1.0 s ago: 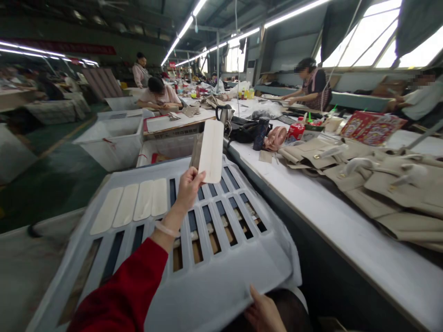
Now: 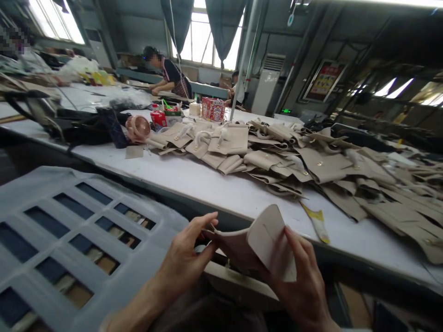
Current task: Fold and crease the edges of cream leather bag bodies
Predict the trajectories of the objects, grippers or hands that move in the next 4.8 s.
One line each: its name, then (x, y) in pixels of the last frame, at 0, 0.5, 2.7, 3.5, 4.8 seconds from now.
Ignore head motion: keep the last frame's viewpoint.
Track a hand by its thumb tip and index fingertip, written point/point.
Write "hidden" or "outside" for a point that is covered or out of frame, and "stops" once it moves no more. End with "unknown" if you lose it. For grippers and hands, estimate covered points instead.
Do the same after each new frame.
cream leather bag body: (239, 286) (235, 282) (231, 265) (246, 265) (250, 269)
cream oblong base panel: (255, 245) (263, 259) (236, 261) (249, 265) (253, 264)
left hand: (213, 242)/(214, 218) (212, 251)/(214, 239) (199, 249)/(208, 240) (216, 245)/(221, 244) (205, 245)/(221, 252)
right hand: (269, 260)/(290, 231) (269, 266)/(264, 244) (223, 276)/(215, 257) (222, 272)/(213, 254) (224, 269)/(214, 252)

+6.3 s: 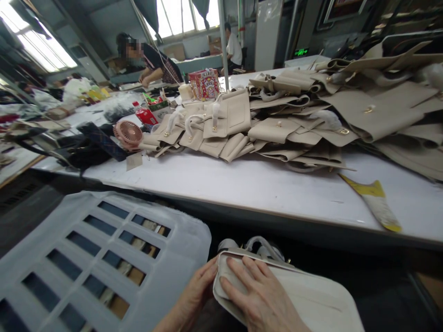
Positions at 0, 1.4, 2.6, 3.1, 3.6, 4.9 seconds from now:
cream leather bag body: (285, 300) (275, 287) (282, 295) (273, 295) (267, 290) (272, 294)
cream oblong base panel: (287, 297) (280, 290) (283, 293) (274, 294) (270, 291) (282, 305)
left hand: (220, 265)/(231, 255) (308, 315)/(341, 319) outside/(335, 316) outside/(334, 311) outside/(332, 321) (339, 300)/(354, 305)
right hand: (231, 308)/(221, 279) (338, 277)/(308, 279) unknown

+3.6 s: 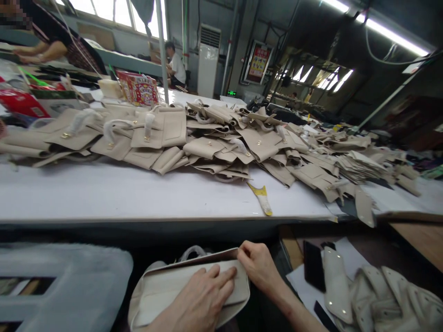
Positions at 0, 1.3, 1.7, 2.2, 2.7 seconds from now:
cream leather bag body: (190, 291) (193, 292) (207, 290) (206, 293) (204, 294)
cream oblong base panel: (192, 290) (200, 297) (211, 292) (209, 293) (206, 294)
left hand: (224, 311)/(235, 289) (238, 270)/(246, 269) (245, 266)/(253, 271) (245, 270)/(253, 280) (243, 269)/(247, 280)
right hand: (243, 250)/(242, 261) (249, 281)/(243, 281) (251, 285)/(243, 288) (253, 281)/(244, 286) (247, 268)/(239, 287)

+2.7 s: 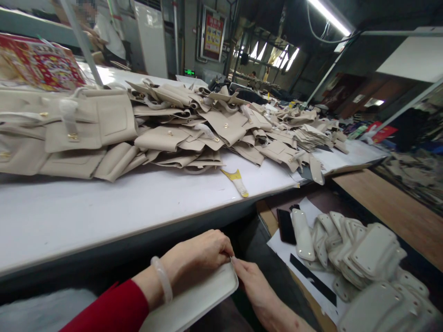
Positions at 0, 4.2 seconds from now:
cream leather bag body: (190, 301) (166, 312)
cream oblong base panel: (192, 300) (163, 318)
left hand: (227, 259)/(233, 267) (137, 279)/(129, 301)
right hand: (231, 257)/(226, 277) (134, 307)/(124, 298)

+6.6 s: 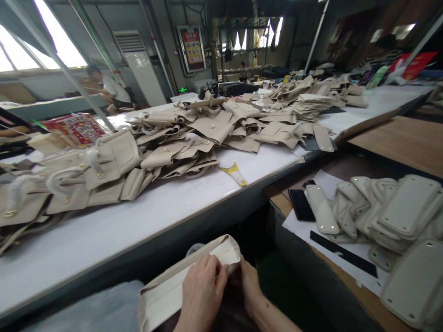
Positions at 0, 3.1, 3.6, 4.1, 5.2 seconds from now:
cream leather bag body: (188, 284) (190, 281) (203, 267) (209, 254) (206, 266)
cream oblong base panel: (190, 285) (193, 283) (205, 269) (213, 256) (208, 269)
yellow scraper tool: (235, 173) (235, 173) (235, 173) (235, 173) (251, 282)
left hand: (221, 265)/(219, 276) (120, 257)/(141, 253) (247, 221)/(244, 259) (243, 232)/(235, 258) (233, 263)/(249, 253)

